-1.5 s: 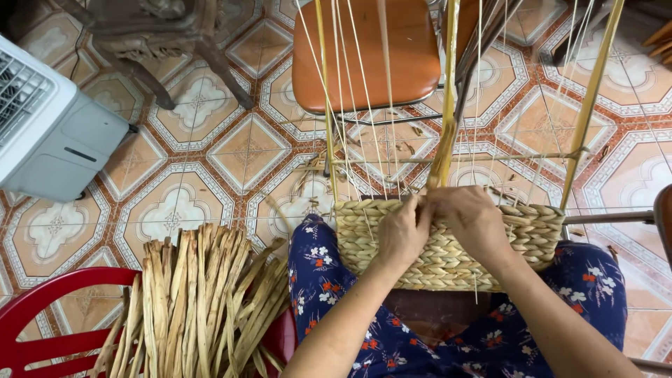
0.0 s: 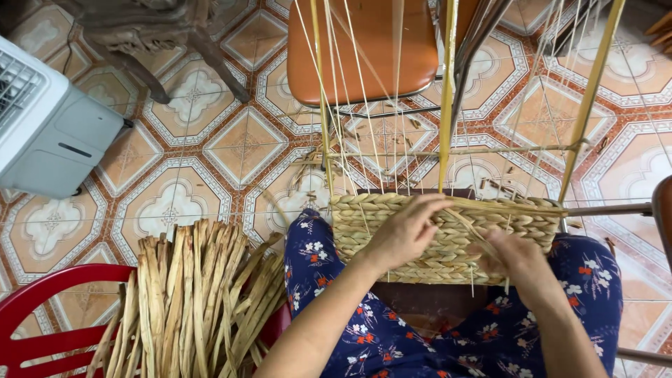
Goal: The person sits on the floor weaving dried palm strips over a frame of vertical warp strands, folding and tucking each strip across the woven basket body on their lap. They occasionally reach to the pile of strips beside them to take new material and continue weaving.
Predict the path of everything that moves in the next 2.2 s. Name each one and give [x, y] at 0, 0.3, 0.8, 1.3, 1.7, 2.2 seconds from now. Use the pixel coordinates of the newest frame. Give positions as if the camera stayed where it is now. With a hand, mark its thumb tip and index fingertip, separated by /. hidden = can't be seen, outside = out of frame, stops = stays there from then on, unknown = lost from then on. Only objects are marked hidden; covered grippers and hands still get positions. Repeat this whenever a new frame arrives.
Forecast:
dried palm weaving strip: [502, 208] [476, 209] [449, 215] [487, 238] [480, 214] [468, 188]
dried palm weaving strip: [468, 227] [477, 194] [453, 166] [478, 201] [479, 203] hidden
left hand: [434, 219]/[443, 200] [449, 200]/[450, 202] [442, 192]/[441, 188] [455, 192]/[462, 189] [462, 203]/[464, 198] [453, 196]/[453, 193]
right hand: [514, 232]/[496, 231] [528, 198]/[493, 203] [454, 206]/[455, 202] [497, 203]/[510, 202] [490, 223]/[493, 215] [476, 195]/[475, 188]

